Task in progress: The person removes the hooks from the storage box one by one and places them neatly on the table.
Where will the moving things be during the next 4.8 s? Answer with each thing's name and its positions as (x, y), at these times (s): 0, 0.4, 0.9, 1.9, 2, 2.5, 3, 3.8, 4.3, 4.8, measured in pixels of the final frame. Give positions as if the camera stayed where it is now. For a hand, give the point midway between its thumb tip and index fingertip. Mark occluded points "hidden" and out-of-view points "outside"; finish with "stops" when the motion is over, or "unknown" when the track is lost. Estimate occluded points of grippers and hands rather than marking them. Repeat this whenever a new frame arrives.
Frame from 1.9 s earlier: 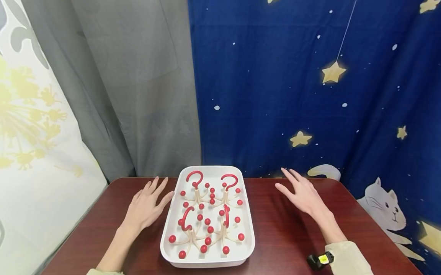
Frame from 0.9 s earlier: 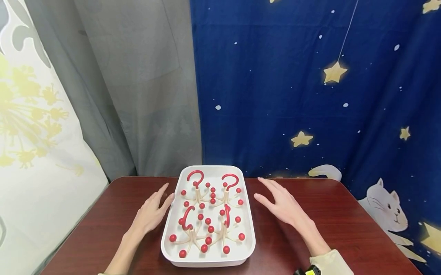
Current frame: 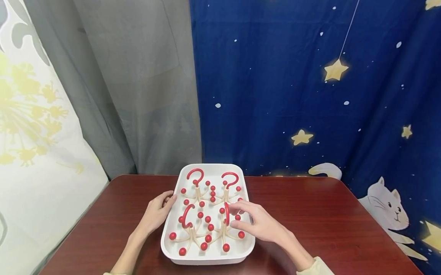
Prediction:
red and cream multi-prong hook: (224, 228) (224, 228) (225, 224) (240, 203) (243, 201) (259, 191) (270, 185) (273, 184) stops
right hand: (225, 217) (223, 221) (223, 218) (241, 197) (245, 195) (263, 185) (273, 177) stops

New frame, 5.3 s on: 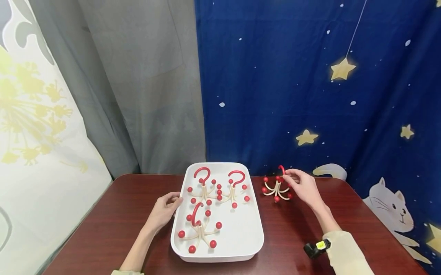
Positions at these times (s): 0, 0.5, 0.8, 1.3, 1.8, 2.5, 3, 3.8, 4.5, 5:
red and cream multi-prong hook: (199, 228) (199, 228) (199, 228) (199, 228) (199, 228) (199, 228) (199, 228) (200, 224) (213, 210) (229, 201)
right hand: (281, 175) (283, 172) (274, 172) (255, 177) (233, 185) (206, 198) (193, 205) (199, 204) (217, 194) (235, 185)

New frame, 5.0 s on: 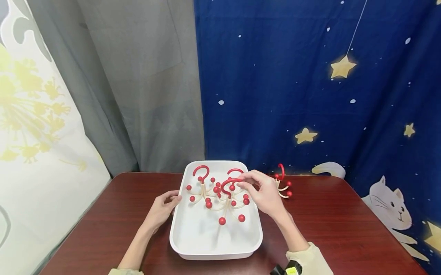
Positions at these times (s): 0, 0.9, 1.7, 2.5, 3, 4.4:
red and cream multi-prong hook: (228, 199) (265, 193) (296, 194) (313, 188) stops
right hand: (234, 183) (274, 177) (307, 177) (325, 172) (325, 173) (330, 170)

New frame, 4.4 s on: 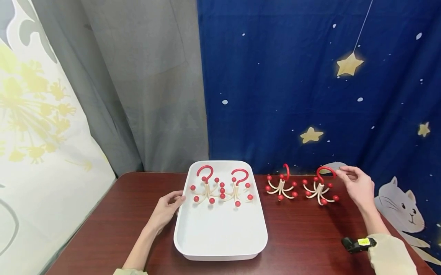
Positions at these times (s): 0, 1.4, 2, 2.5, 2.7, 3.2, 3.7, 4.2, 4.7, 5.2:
red and cream multi-prong hook: (236, 189) (236, 189) (236, 189) (236, 189) (236, 188) (236, 188) (238, 182) (247, 179) (259, 181) (280, 184)
right hand: (336, 170) (274, 159) (253, 166) (242, 172) (241, 175) (240, 174) (243, 168) (252, 163) (267, 165) (289, 168)

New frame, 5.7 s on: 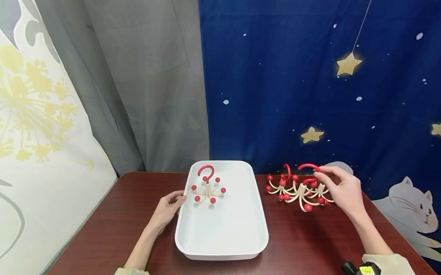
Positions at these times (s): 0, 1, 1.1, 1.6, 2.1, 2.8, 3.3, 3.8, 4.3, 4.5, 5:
red and cream multi-prong hook: (302, 188) (336, 207) (339, 209) (343, 218) (342, 223) stops
right hand: (315, 173) (352, 192) (354, 194) (358, 204) (356, 211) (354, 209) (356, 197) (337, 186) (312, 181) (304, 179) (281, 174)

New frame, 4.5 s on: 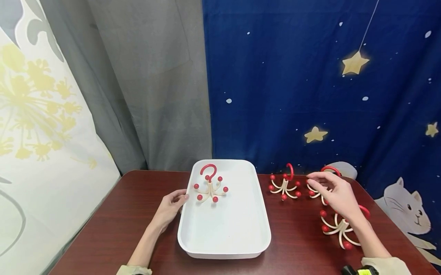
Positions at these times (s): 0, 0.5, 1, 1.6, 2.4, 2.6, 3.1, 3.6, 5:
red and cream multi-prong hook: (210, 186) (210, 186) (210, 186) (210, 186) (210, 186) (210, 186) (210, 185) (209, 185) (236, 173)
right hand: (307, 180) (284, 174) (264, 167) (243, 160) (216, 163) (211, 164) (208, 170) (209, 172) (242, 157)

